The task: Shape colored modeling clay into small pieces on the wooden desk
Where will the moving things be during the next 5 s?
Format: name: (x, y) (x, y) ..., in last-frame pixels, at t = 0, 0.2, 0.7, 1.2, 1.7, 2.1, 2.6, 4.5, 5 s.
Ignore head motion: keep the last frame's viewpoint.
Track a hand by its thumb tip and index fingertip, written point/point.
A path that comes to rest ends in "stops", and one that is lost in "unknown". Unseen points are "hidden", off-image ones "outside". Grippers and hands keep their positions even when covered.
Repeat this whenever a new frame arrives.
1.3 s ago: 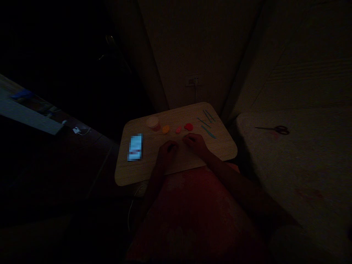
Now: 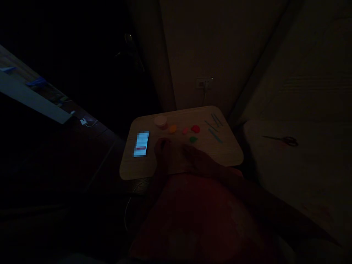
right hand: (184, 171)/(180, 149) (182, 175)/(176, 153) (176, 164)/(173, 145) (185, 171)/(177, 152) (175, 155)/(168, 145) (180, 166)/(175, 150) (173, 156)/(165, 147) (180, 174)/(172, 155) (169, 159)/(163, 148)

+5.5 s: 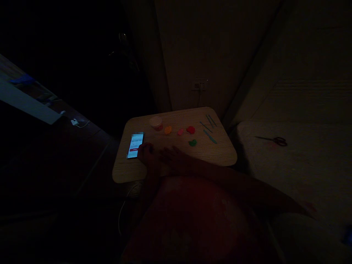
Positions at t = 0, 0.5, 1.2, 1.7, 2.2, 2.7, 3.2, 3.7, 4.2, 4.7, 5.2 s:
left hand: (149, 146)/(149, 147) (149, 145)/(150, 146) (153, 145)/(154, 145) (155, 145)/(156, 145) (159, 144)/(160, 145) stops
right hand: (166, 173)/(159, 158) (172, 155)/(170, 143) (182, 151)/(183, 146) (187, 145)/(184, 143) (185, 146)/(186, 144) (186, 145)/(189, 148) (186, 146)/(184, 144) (188, 142)/(184, 140) (185, 146)/(186, 146) (188, 146)/(179, 141) (172, 163)/(163, 153)

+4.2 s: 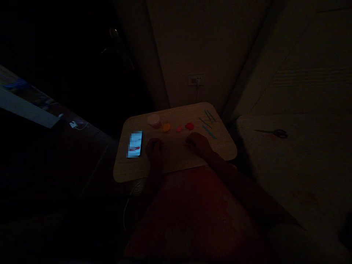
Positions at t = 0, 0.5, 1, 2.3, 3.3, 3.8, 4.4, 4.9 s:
left hand: (159, 143)/(160, 143) (159, 143)/(159, 143) (158, 143)/(159, 143) (158, 143)/(159, 144) (158, 143)/(159, 143) (156, 143)/(157, 144) (149, 145)/(150, 146) (149, 146)/(149, 145)
right hand: (184, 143)/(185, 142) (187, 143)/(178, 138) (171, 161)/(162, 150) (164, 161)/(159, 146) (164, 157)/(159, 144) (175, 169)/(168, 149) (163, 157)/(157, 142) (169, 167)/(160, 154)

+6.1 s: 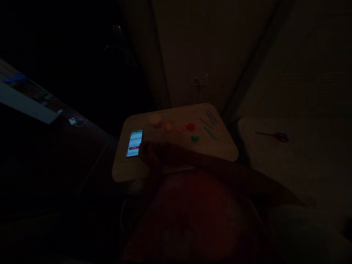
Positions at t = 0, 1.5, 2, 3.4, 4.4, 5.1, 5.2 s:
left hand: (151, 146)/(151, 146) (154, 144)/(155, 144) (161, 143)/(162, 143) (172, 143)/(173, 143) (174, 144)/(172, 140) (176, 143)/(175, 139) (176, 144)/(175, 139)
right hand: (161, 161)/(152, 153) (175, 158)/(167, 147) (173, 146)/(168, 144) (178, 143)/(176, 142) (182, 143)/(177, 138) (176, 145)/(174, 139) (176, 146)/(173, 139)

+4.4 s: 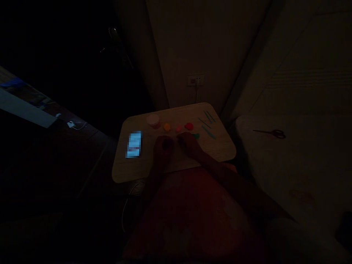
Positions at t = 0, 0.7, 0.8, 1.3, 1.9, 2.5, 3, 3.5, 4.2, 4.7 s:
dark clay strip: (172, 141) (173, 142) (173, 142) (171, 142) (172, 143) (173, 142) (163, 138) stops
left hand: (172, 144)/(170, 140) (174, 143)/(174, 139) (174, 143)/(174, 139) (174, 145)/(172, 143) (174, 145)/(171, 143) (172, 143)/(169, 143) (161, 138)/(159, 140) stops
right hand: (180, 142)/(176, 138) (175, 145)/(172, 139) (175, 146)/(172, 139) (175, 147)/(173, 143) (175, 147)/(173, 143) (180, 142)/(177, 142) (180, 141)/(175, 138) (179, 142)/(179, 142) (185, 137)/(179, 135) (187, 138)/(179, 132)

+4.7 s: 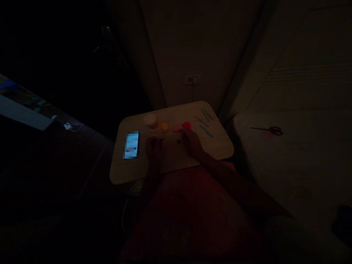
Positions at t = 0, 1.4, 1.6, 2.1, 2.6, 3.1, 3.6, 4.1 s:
right hand: (185, 137)/(177, 131) (183, 136)/(177, 135) (184, 137)/(177, 133) (181, 136)/(179, 138) (179, 139)/(180, 138) (184, 135)/(178, 135) (182, 136)/(179, 139) (183, 137)/(180, 135)

